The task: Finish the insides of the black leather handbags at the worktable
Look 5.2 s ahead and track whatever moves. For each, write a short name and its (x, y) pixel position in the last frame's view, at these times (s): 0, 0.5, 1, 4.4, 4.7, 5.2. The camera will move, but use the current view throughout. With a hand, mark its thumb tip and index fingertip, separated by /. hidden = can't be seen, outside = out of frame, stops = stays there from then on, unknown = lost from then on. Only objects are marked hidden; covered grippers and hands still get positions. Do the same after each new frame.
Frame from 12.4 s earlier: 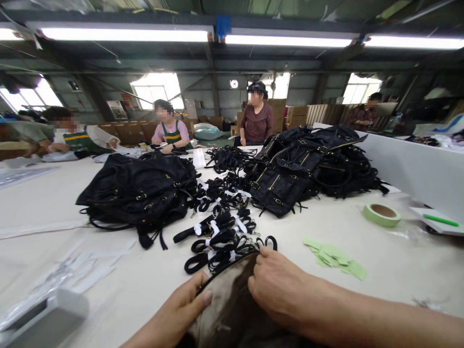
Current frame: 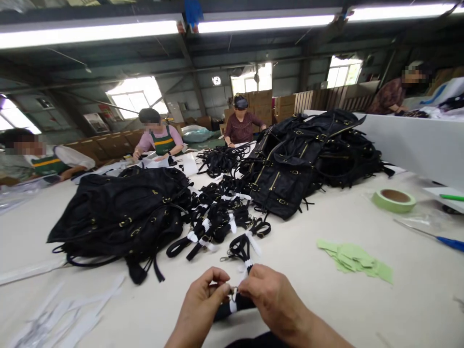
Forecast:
black leather handbag with beige lining: (257, 342) (257, 342) (257, 342) outside outside (234, 343)
bundled black strap with white wrap: (233, 304) (235, 307) (246, 308) outside outside hidden
left hand: (230, 283)/(227, 283) (239, 284)/(236, 286) (241, 291)/(249, 290) (212, 330)/(206, 330) outside/(207, 335) outside/(203, 335)
right hand: (248, 288)/(244, 297) (246, 302)/(242, 297) (246, 307)/(243, 297) outside (212, 316)/(209, 319) (218, 329)/(213, 335)

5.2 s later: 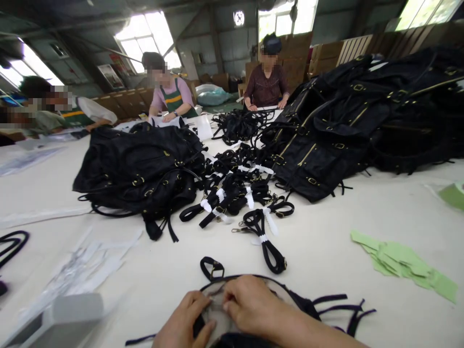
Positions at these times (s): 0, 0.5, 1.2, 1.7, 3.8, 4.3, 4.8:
black leather handbag with beige lining: (246, 324) (243, 335) outside (246, 347) outside outside outside
left hand: (208, 319)/(214, 302) (190, 322)/(200, 327) (194, 315)/(189, 335) (197, 322)/(192, 339) (208, 339)/(218, 312) (212, 335)/(220, 339) (216, 335)/(222, 344)
right hand: (230, 305)/(224, 307) (226, 324)/(217, 325) (222, 340)/outside (219, 337)/(214, 346) unknown

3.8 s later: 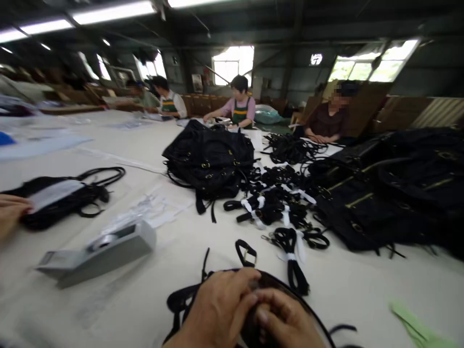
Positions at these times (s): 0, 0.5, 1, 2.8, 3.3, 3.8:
black leather handbag with beige lining: (243, 319) (249, 322) (238, 317) outside outside outside
left hand: (253, 301)/(262, 288) (254, 302)/(258, 310) (255, 305)/(258, 315) unknown

